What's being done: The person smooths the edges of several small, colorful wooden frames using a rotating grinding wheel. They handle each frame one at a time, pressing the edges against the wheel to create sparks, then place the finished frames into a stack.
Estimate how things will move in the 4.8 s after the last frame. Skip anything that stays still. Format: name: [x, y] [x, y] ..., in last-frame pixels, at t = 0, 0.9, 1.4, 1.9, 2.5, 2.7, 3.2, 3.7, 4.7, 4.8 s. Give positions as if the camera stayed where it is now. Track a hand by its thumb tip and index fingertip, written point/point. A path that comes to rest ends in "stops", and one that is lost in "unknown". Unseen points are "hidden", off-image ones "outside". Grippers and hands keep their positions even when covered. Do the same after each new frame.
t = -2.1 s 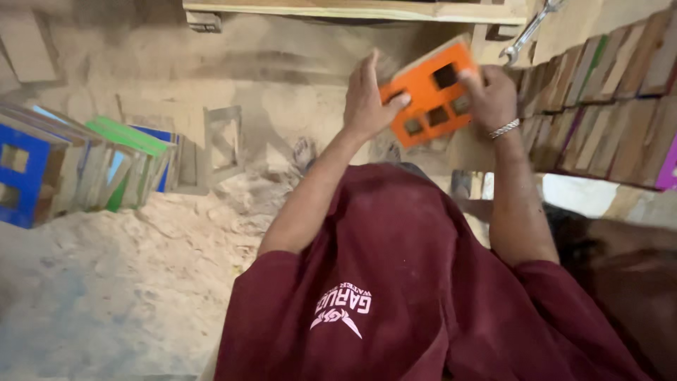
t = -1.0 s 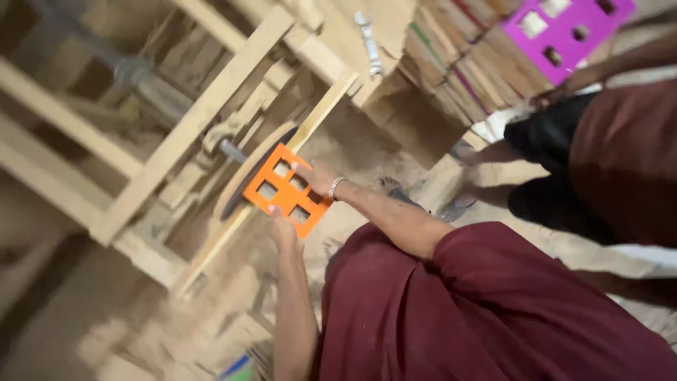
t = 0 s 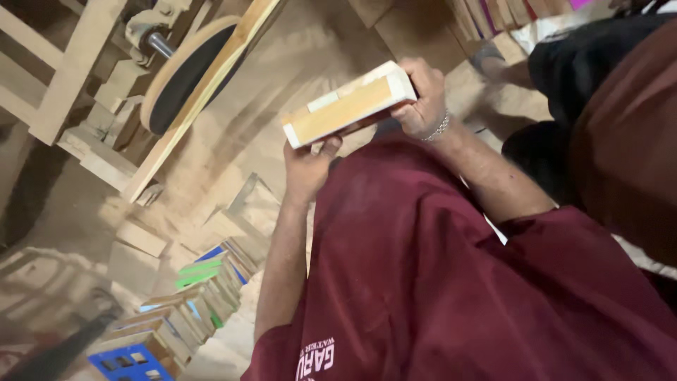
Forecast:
orange wooden frame with cutouts: [349, 105] [520, 12] outside hidden hidden hidden outside stops
blue wooden frame with cutouts: [129, 365] [129, 365] [129, 365] [129, 365] [105, 361] [129, 373] [130, 350] [290, 92] [335, 16] [329, 16]
right hand: [390, 106]/[392, 68] outside outside outside [292, 186]/[284, 165] [299, 181]/[291, 164] [271, 166]/[268, 150] [300, 105]/[301, 105] outside outside

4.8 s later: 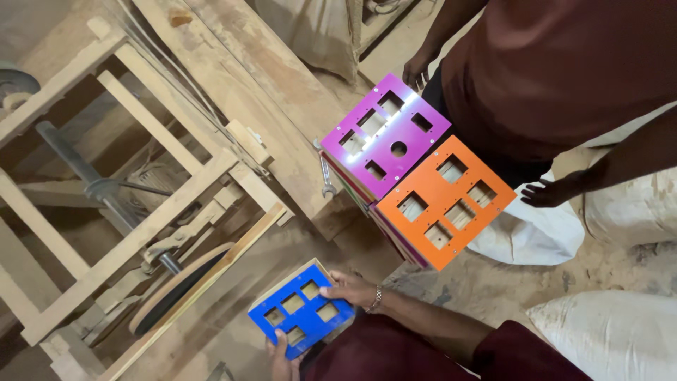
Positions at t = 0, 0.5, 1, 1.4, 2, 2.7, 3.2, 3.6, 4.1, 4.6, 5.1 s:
blue wooden frame with cutouts: [301, 310] [236, 358] outside outside outside [169, 356] [226, 297] outside [176, 366] [189, 364] [234, 315]
left hand: [277, 331]/[278, 319] [232, 351]/[238, 336] [206, 370]/[216, 351] outside/[213, 369] outside/[193, 373] [207, 340]/[220, 339] [245, 285]/[254, 294] [264, 351]/[246, 335] [216, 333]/[233, 327] [227, 330]/[238, 328] [262, 283]/[268, 289]
right hand: [322, 291]/[313, 282] [286, 298]/[281, 294] [267, 318]/[267, 328] [262, 335]/[265, 338] [200, 327]/[213, 329] [239, 288]/[257, 299] [276, 240]/[294, 247] [263, 325]/[276, 306] [241, 302]/[250, 312] [253, 293]/[273, 304] [287, 252]/[306, 258]

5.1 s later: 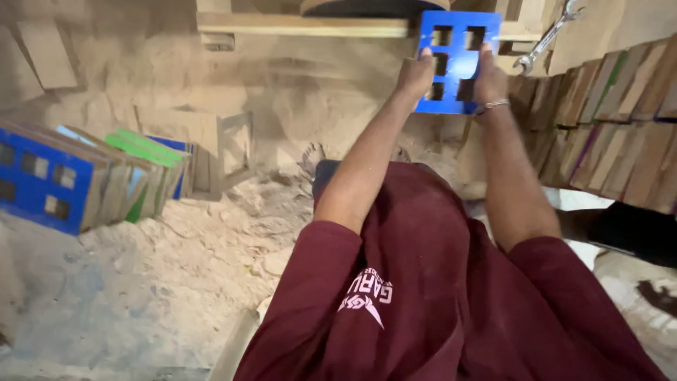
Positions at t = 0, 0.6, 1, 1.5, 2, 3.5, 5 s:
blue wooden frame with cutouts: [456, 62] [397, 97] [368, 59] [409, 87] [482, 131] [447, 84] outside
left hand: [427, 54]/[412, 66] [361, 95]/[367, 97] [332, 60]/[340, 70] [373, 88]/[373, 96] [445, 123]/[432, 101] [421, 86]/[417, 91] outside
right hand: [482, 49]/[475, 73] [428, 79]/[419, 80] [405, 43]/[400, 60] [452, 70]/[442, 92] [524, 107]/[515, 101] [483, 67]/[469, 94] outside

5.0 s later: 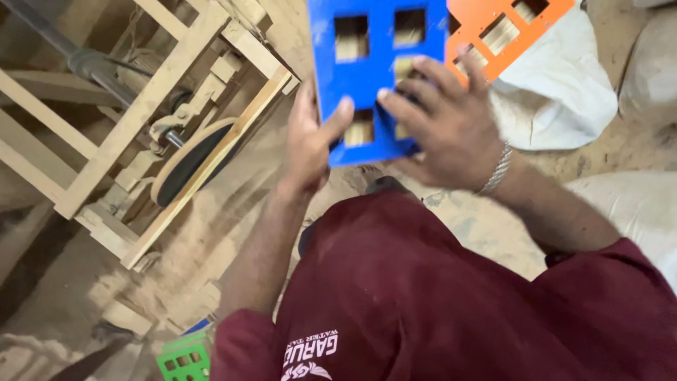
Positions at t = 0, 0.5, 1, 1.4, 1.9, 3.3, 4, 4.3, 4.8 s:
green wooden frame with cutouts: [185, 361] [185, 361] [185, 361] outside outside [201, 243] [261, 177] [302, 182] [243, 242]
left hand: [347, 100]/[336, 62] [299, 212]/[296, 206] [254, 344]/[256, 350] outside outside [220, 237]/[234, 238] [248, 189]/[255, 200] [289, 199]/[252, 207] [248, 234]/[256, 228]

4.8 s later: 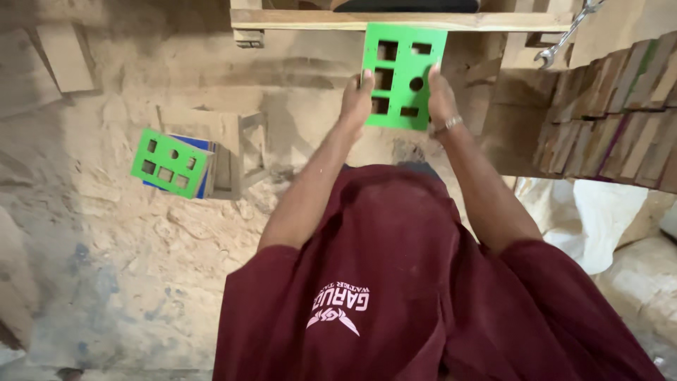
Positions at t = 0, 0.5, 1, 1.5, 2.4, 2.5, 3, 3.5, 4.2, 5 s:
green wooden frame with cutouts: [402, 76] [382, 65] [454, 66] [460, 138] [370, 75] [375, 83] [469, 80] [519, 111] [416, 76] [418, 69]
left hand: [370, 75]/[371, 77] [353, 64]/[353, 77] [423, 57]/[412, 69] [436, 132]/[412, 84] [334, 76]/[336, 84] [338, 79]/[336, 88] [429, 76]/[412, 84] [482, 112]/[437, 83] [389, 71]/[392, 77] [392, 70]/[381, 75]
right hand: [434, 62]/[413, 70] [408, 46]/[406, 68] [487, 48]/[466, 75] [472, 114]/[493, 110] [407, 62]/[395, 83] [412, 65]/[400, 85] [515, 71]/[494, 89] [556, 96]/[562, 100] [447, 65]/[427, 77] [451, 56]/[441, 85]

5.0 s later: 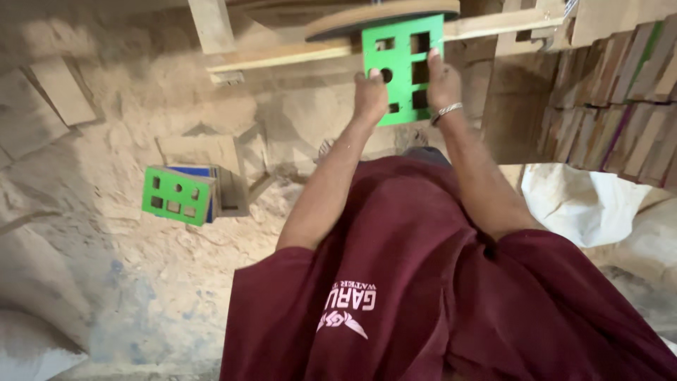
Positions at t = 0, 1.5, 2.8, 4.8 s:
green wooden frame with cutouts: [403, 70] [448, 116] [395, 37] hidden
left hand: [378, 72]/[368, 76] [417, 121]/[414, 102] [368, 34]/[359, 44] [331, 168]/[332, 152]
right hand: [435, 52]/[430, 81] [491, 115]/[475, 117] [435, 8]/[428, 41] [417, 161]/[421, 154]

